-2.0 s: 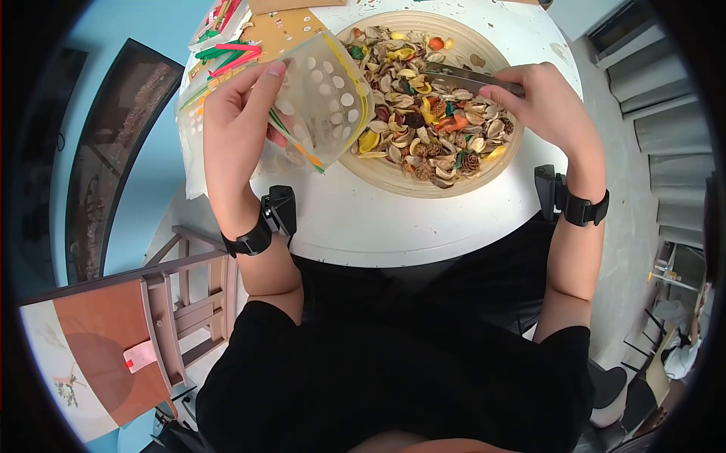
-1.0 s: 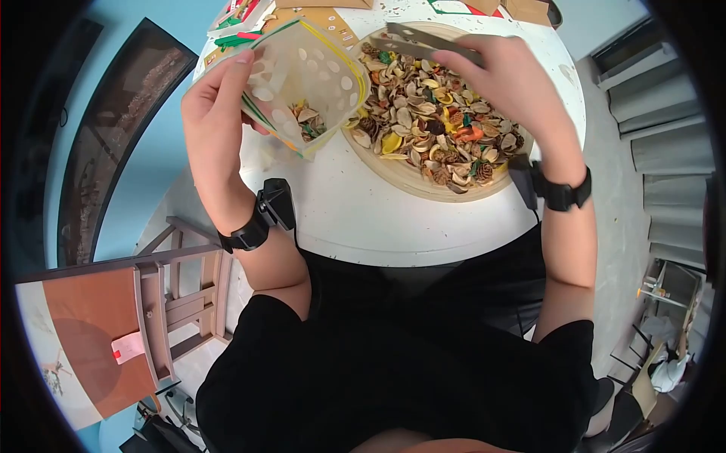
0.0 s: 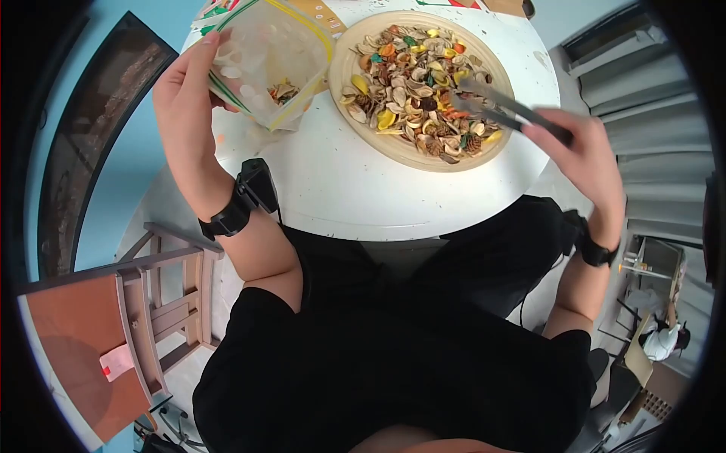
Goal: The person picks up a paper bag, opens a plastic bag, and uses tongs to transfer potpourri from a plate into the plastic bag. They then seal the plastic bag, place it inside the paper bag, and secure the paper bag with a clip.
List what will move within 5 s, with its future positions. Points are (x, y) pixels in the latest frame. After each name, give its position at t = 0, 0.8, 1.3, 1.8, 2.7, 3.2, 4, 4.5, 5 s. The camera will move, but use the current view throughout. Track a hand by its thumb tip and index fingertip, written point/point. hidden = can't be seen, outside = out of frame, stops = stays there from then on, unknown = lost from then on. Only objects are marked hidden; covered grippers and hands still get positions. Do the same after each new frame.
clear zip bag with white dots: (272, 63) (338, 72) (338, 69) (347, 73) stops
metal tongs: (506, 111) (510, 81) (481, 59) (465, 81) (505, 59) (476, 78) (491, 45) (471, 81) (481, 68)
left hand: (210, 36)/(230, 35) (296, 28)/(305, 31) (299, 28)/(305, 30) (311, 30)/(316, 32) stops
right hand: (527, 132)/(532, 120) (530, 100)/(533, 92) (499, 74)/(506, 72) (481, 93)/(485, 94) (514, 71)/(517, 76) (493, 87)/(497, 86) (514, 65)/(512, 70) (486, 92)/(494, 93) (501, 79)/(504, 78)

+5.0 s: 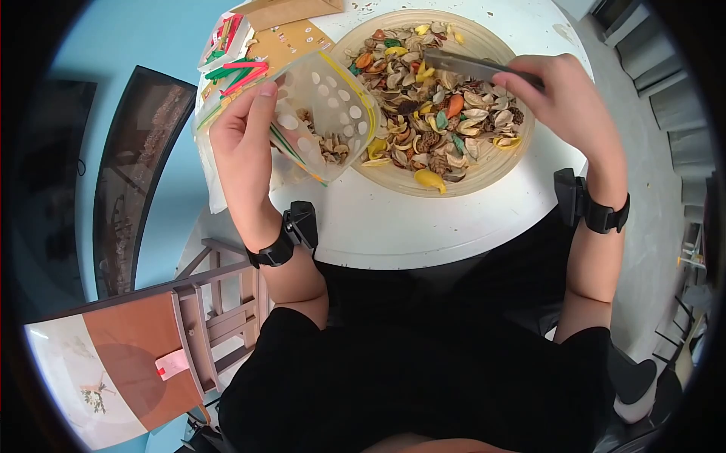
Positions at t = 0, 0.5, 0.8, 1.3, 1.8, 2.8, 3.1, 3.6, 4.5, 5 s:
metal tongs: (476, 68) (453, 34) (455, 75) (469, 68) (419, 87) (471, 90) (476, 67) (532, 91) (491, 72) (466, 51)
right hand: (501, 77)/(508, 73) (480, 62)/(486, 62) (472, 81)/(489, 80) (489, 76)/(500, 77) (460, 99)/(462, 89) (494, 97)/(506, 96) (500, 82)/(509, 78) (551, 105)/(567, 100) (512, 82)/(526, 84) (485, 75)/(499, 71)

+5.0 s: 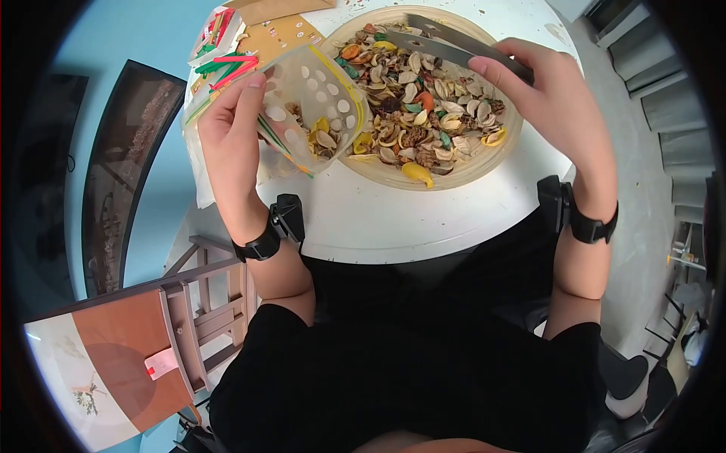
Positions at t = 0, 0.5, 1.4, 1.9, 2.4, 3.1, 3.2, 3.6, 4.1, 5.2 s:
clear zip bag with white dots: (309, 109) (308, 108) (282, 110) (252, 128) (294, 99) (300, 96) (300, 95) (300, 96) (305, 95) (308, 95)
metal tongs: (456, 45) (455, 72) (419, 99) (463, 91) (470, 68) (449, 72) (443, 71) (452, 74) (426, 48) (453, 43)
left hand: (254, 78)/(267, 71) (256, 78)/(270, 71) (211, 91)/(228, 82) (164, 117)/(187, 95) (226, 86)/(242, 75) (226, 84)/(245, 68) (228, 86)/(246, 69) (230, 84)/(248, 68) (237, 81)/(256, 66) (241, 80)/(258, 65)
right hand: (475, 68)/(488, 65) (471, 81)/(484, 81) (447, 111)/(457, 88) (476, 101)/(491, 92) (492, 83)/(506, 82) (469, 85)/(487, 80) (466, 88)/(482, 81) (474, 85)/(487, 82) (476, 81)/(475, 56) (474, 57)/(478, 51)

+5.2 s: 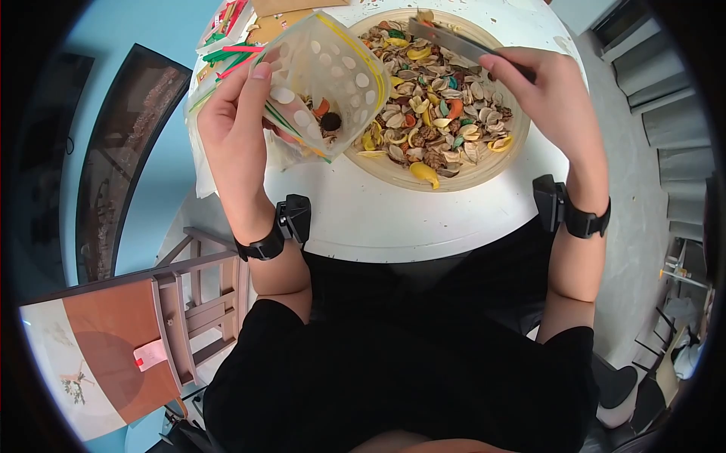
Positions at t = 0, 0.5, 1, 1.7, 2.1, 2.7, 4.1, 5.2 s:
clear zip bag with white dots: (324, 86) (320, 85) (324, 84) (329, 85) (323, 84) (323, 83) (314, 83) (264, 117)
metal tongs: (467, 48) (474, 40) (462, 82) (439, 53) (485, 84) (461, 87) (464, 91) (460, 32)
left hand: (259, 65)/(276, 52) (254, 66)/(269, 52) (256, 65)/(272, 50) (264, 62)/(279, 50) (256, 63)/(272, 51) (256, 63)/(274, 49) (247, 63)/(263, 50) (186, 93)/(201, 72)
right hand: (486, 62)/(490, 58) (500, 61)/(505, 67) (474, 93)/(486, 89) (486, 81)/(487, 60) (509, 89)/(524, 100) (480, 97)/(491, 95) (484, 101)/(496, 99) (487, 62)/(488, 47)

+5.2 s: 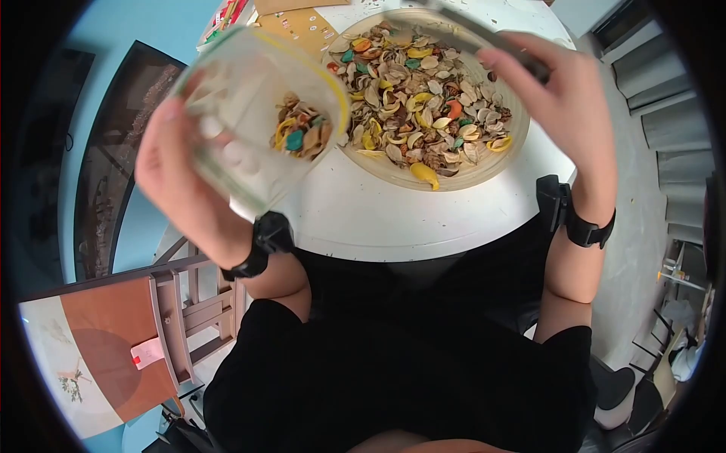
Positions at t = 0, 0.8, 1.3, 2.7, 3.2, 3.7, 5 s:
clear zip bag with white dots: (259, 118) (260, 128) (265, 134) (324, 128) (315, 122) stops
metal tongs: (461, 32) (462, 51) (480, 156) (473, 77) (469, 103) (479, 73) (482, 78)
left hand: (179, 95)/(195, 73) (181, 108)/(197, 95) (193, 96)/(215, 86) (265, 80)/(283, 72) (245, 81)/(262, 69) (251, 78)/(269, 68) (256, 76)/(272, 66)
right hand: (488, 63)/(489, 48) (477, 64)/(498, 62) (502, 163)/(509, 136) (520, 105)/(520, 77) (489, 110)/(501, 102) (510, 90)/(513, 76) (508, 90)/(511, 82)

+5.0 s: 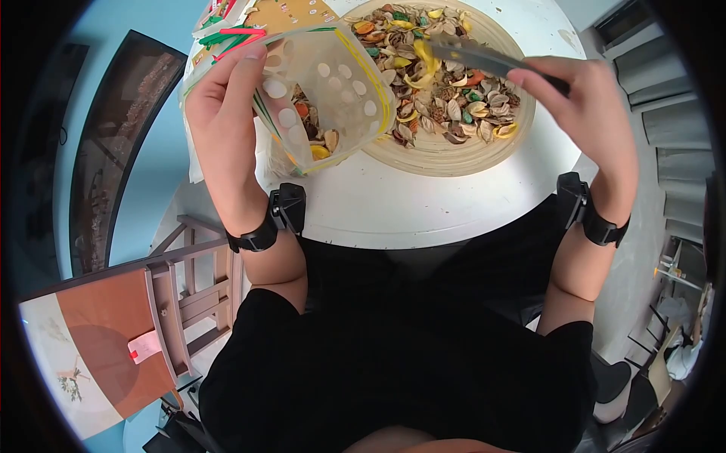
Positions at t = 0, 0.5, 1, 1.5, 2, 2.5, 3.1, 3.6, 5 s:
metal tongs: (490, 62) (477, 67) (476, 73) (478, 44) (503, 75) (493, 34) (456, 39) (505, 58) (489, 54)
right hand: (517, 75)/(520, 68) (498, 87)/(502, 71) (497, 83)/(505, 78) (518, 84)/(519, 65) (525, 86)/(531, 79) (513, 53)/(522, 50) (511, 65)/(500, 44) (524, 73)/(542, 78) (499, 65)/(515, 68)

